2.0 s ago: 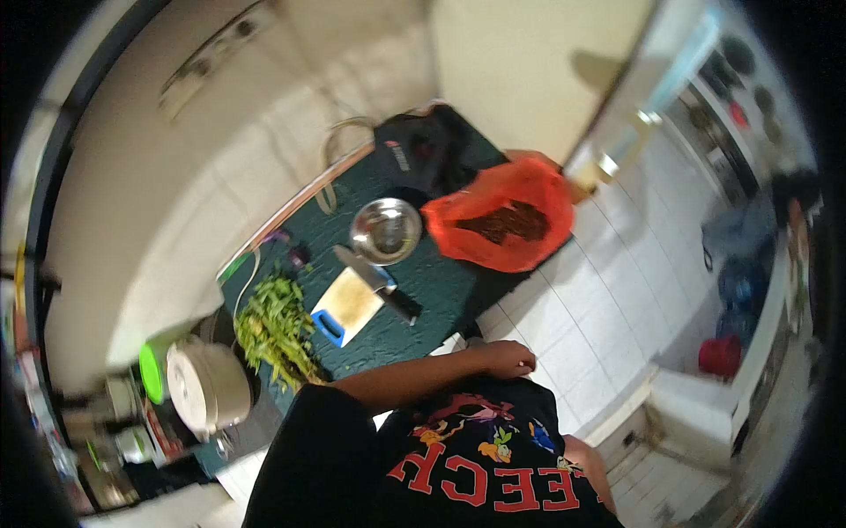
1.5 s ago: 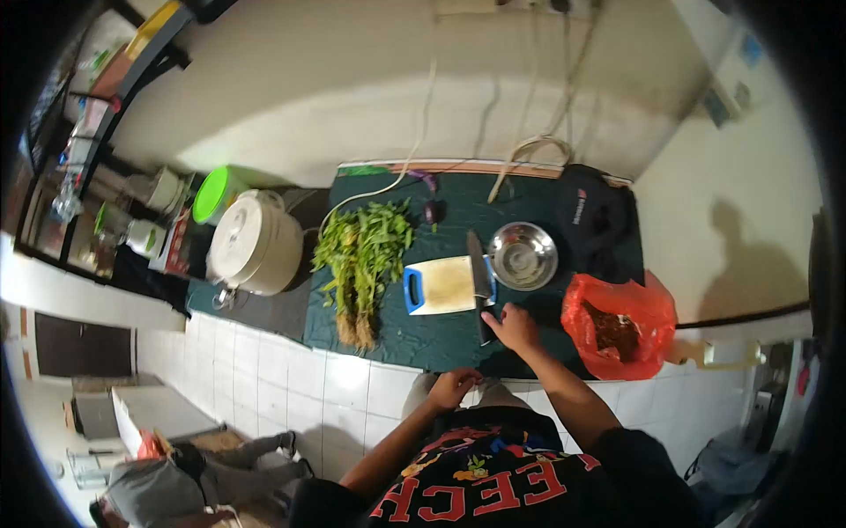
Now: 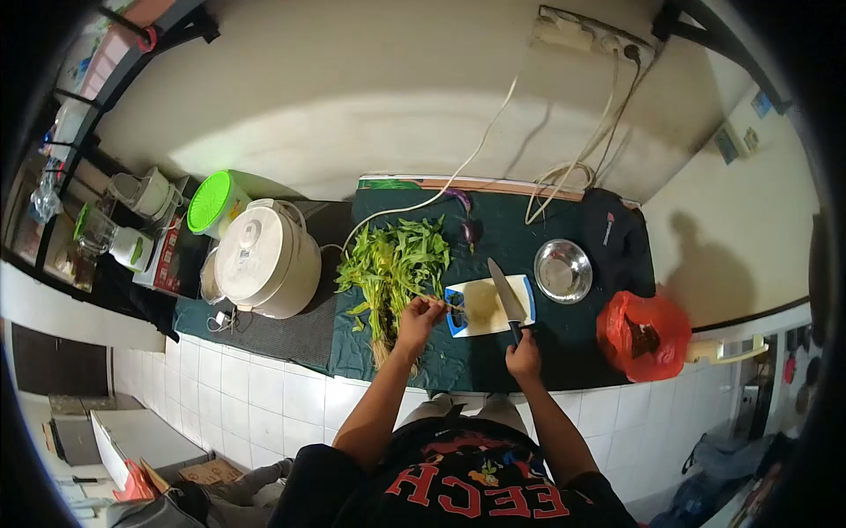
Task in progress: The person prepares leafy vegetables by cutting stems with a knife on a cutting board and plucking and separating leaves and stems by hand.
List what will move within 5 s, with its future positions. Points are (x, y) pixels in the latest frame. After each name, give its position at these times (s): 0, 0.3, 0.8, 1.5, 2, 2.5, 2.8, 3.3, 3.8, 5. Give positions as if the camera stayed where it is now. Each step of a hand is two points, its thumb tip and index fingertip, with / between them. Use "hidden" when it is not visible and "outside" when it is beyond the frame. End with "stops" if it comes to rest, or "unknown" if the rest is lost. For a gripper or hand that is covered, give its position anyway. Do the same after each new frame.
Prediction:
kitchen knife with black handle: (510, 306) (512, 307) (516, 297) (515, 307) (543, 320) (519, 323) (514, 324) (502, 307) stops
single water spinach stalk: (443, 305) (454, 316) (474, 298) (462, 300) (476, 296) (475, 311) (469, 314) (462, 306) (483, 307) (493, 315)
left hand: (439, 301)/(437, 304) (455, 314)/(453, 317) (429, 315)/(425, 311) (459, 305)/(463, 298) (496, 304)/(498, 302) (497, 311)/(502, 305) (493, 311)/(501, 306) (464, 313)/(463, 306) (483, 310)/(483, 309) (487, 319)/(489, 316)
right hand: (512, 344)/(523, 332) (502, 339)/(518, 323) (513, 310)/(514, 304) (514, 344)/(527, 326) (541, 359)/(550, 349) (518, 355)/(525, 349) (509, 356)/(517, 354) (497, 338)/(504, 335) (519, 322)/(520, 314) (541, 306)/(540, 301)

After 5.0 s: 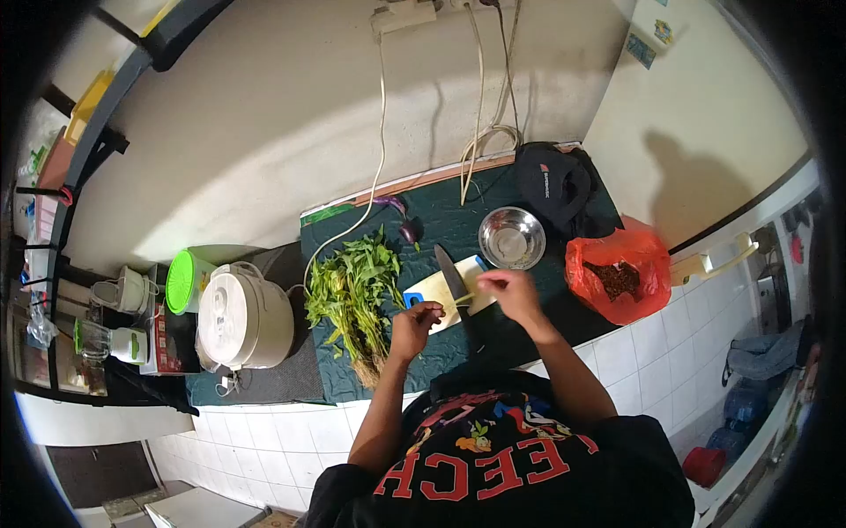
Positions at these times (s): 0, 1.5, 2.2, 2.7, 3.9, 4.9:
kitchen knife with black handle: (459, 293) (477, 301) (465, 303) (448, 303) (440, 290) (440, 290)
single water spinach stalk: (443, 308) (446, 301) (436, 309) (423, 317) (429, 307) (438, 310)
left hand: (437, 314)/(440, 310) (453, 303)/(453, 295) (438, 314)/(438, 304) (420, 321)/(422, 315) (433, 310)/(430, 306) (434, 318)/(430, 314)
right hand: (482, 285)/(480, 280) (485, 327)/(496, 327) (473, 326)/(483, 320) (459, 336)/(465, 318) (435, 292)/(436, 302) (448, 303)/(442, 300)

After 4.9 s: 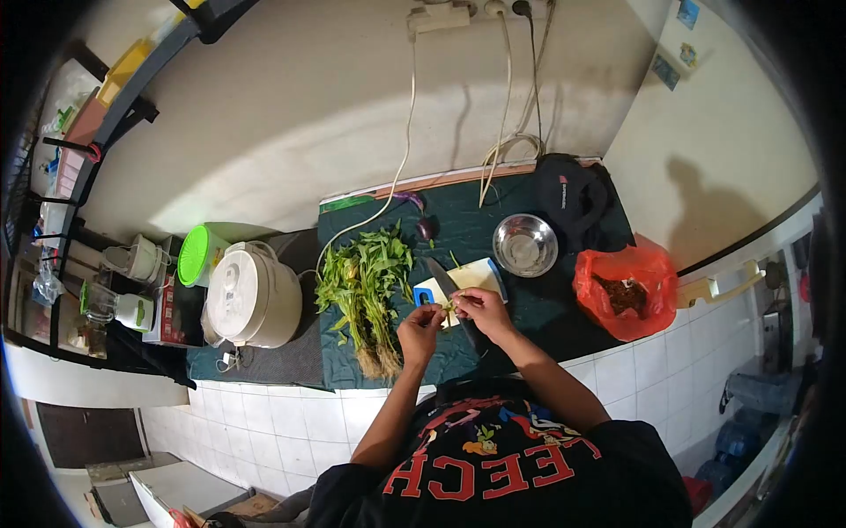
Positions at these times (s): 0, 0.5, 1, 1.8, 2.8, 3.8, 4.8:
single water spinach stalk: (447, 306) (432, 323) (433, 312) (452, 303) (448, 295) (440, 274) (433, 293)
left hand: (442, 313)/(438, 309) (432, 319)/(431, 316) (427, 309)/(432, 312) (449, 306)/(451, 306) (445, 293)/(445, 286) (441, 284)/(443, 284) (431, 287)/(433, 291)
right hand: (457, 299)/(452, 297) (478, 270)/(480, 268) (437, 312)/(438, 307) (457, 297)/(460, 297) (454, 291)/(450, 287) (450, 278)/(451, 267) (460, 271)/(459, 270)

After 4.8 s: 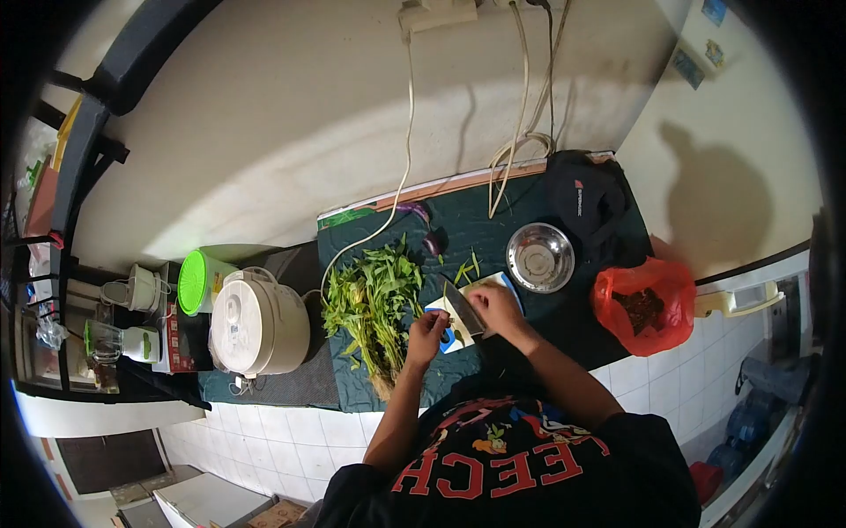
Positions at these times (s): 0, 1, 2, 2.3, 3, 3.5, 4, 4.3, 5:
kitchen knife with black handle: (471, 321) (471, 321) (471, 321) (471, 321) (471, 323) (516, 344) (531, 371) (521, 379) (490, 355)
left hand: (444, 315)/(447, 317) (454, 317)/(454, 317) (449, 314)/(452, 312) (453, 321)/(450, 318) (452, 335)/(446, 334) (451, 305)/(445, 302) (458, 284)/(463, 278) (447, 301)/(453, 289) (419, 324)/(412, 317)
right hand: (474, 299)/(473, 297) (463, 321)/(466, 319) (457, 317)/(457, 315) (468, 316)/(472, 312) (477, 359)/(489, 338) (534, 376)/(543, 364) (545, 405)/(552, 401) (536, 411)/(543, 408) (505, 373)/(514, 369)

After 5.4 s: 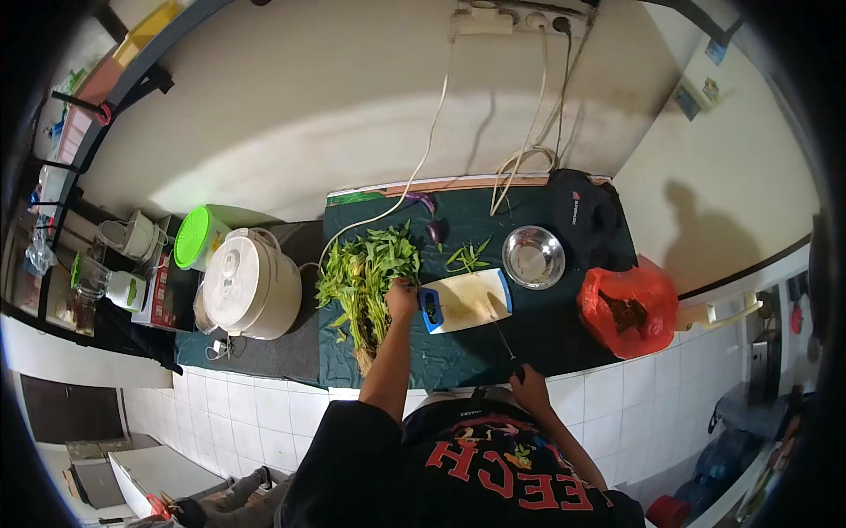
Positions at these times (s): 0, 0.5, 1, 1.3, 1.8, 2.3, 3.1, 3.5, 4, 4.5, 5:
kitchen knife with black handle: (505, 341) (503, 336) (498, 336) (496, 341) (526, 340) (540, 338) (462, 327) (464, 318) (450, 323) stops
small bunch of water spinach with roots: (386, 280) (386, 280) (386, 280) (386, 280) (386, 280) (386, 280) (386, 280) (386, 280) (380, 305) (384, 302) (390, 301)
left hand: (416, 289)/(407, 281) (405, 273)/(402, 264) (434, 317)/(431, 310) (445, 310)/(443, 305) (475, 261)/(470, 262) (450, 300)/(450, 296) (389, 345)/(374, 332) (388, 347)/(380, 335) (384, 349)/(381, 333) (388, 351)/(381, 341) (391, 340)/(387, 319)
right hand: (514, 374)/(521, 374) (508, 362)/(516, 358) (509, 370)/(515, 364) (508, 371)/(515, 362) (528, 378)/(535, 371) (540, 376)/(546, 373) (480, 359)/(487, 350) (475, 357)/(483, 336) (400, 353)/(402, 341) (395, 342)/(402, 340) (410, 337)/(410, 334)

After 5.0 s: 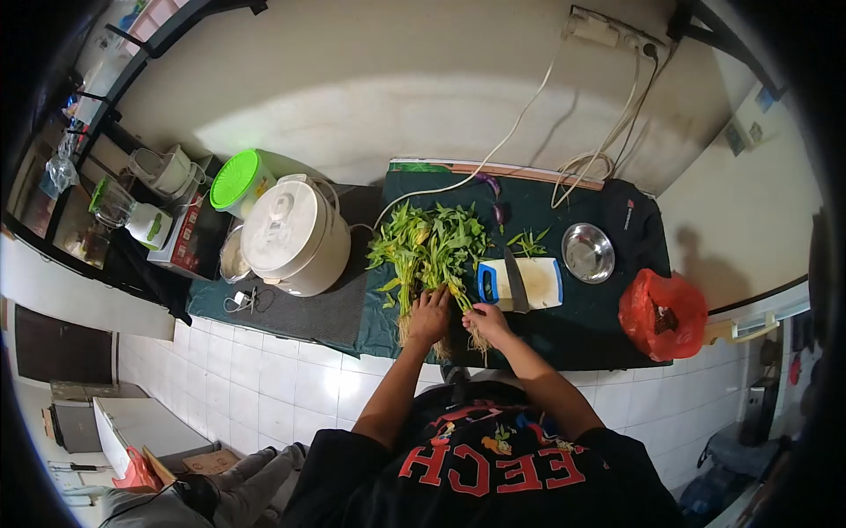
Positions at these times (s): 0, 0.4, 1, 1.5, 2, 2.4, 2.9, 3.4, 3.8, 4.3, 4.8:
kitchen knife with black handle: (518, 294) (518, 294) (518, 294) (518, 294) (518, 294) (537, 297) (557, 313) (573, 331) (555, 305) (547, 306) (548, 306)
small bunch of water spinach with roots: (452, 271) (465, 263) (502, 181) (508, 180) (479, 263) (456, 277) (464, 284) (465, 298) (471, 309) (471, 308) (460, 305)
left hand: (447, 310)/(447, 289) (448, 306)/(442, 276) (442, 303)/(441, 277) (463, 287)/(459, 266) (545, 276)/(541, 263) (502, 289)/(503, 270) (518, 285)/(518, 268) (523, 291)/(529, 274) (525, 303)/(529, 294) (524, 301)/(529, 292) (508, 301)/(515, 293)
right hand: (467, 310)/(466, 308) (497, 288)/(496, 281) (587, 198)/(585, 185) (588, 220)/(581, 210) (561, 267)/(552, 263) (540, 314)/(554, 301) (560, 351)/(567, 342) (574, 368)/(578, 367) (555, 340)/(558, 343) (544, 338)/(551, 342) (549, 333)/(555, 337)

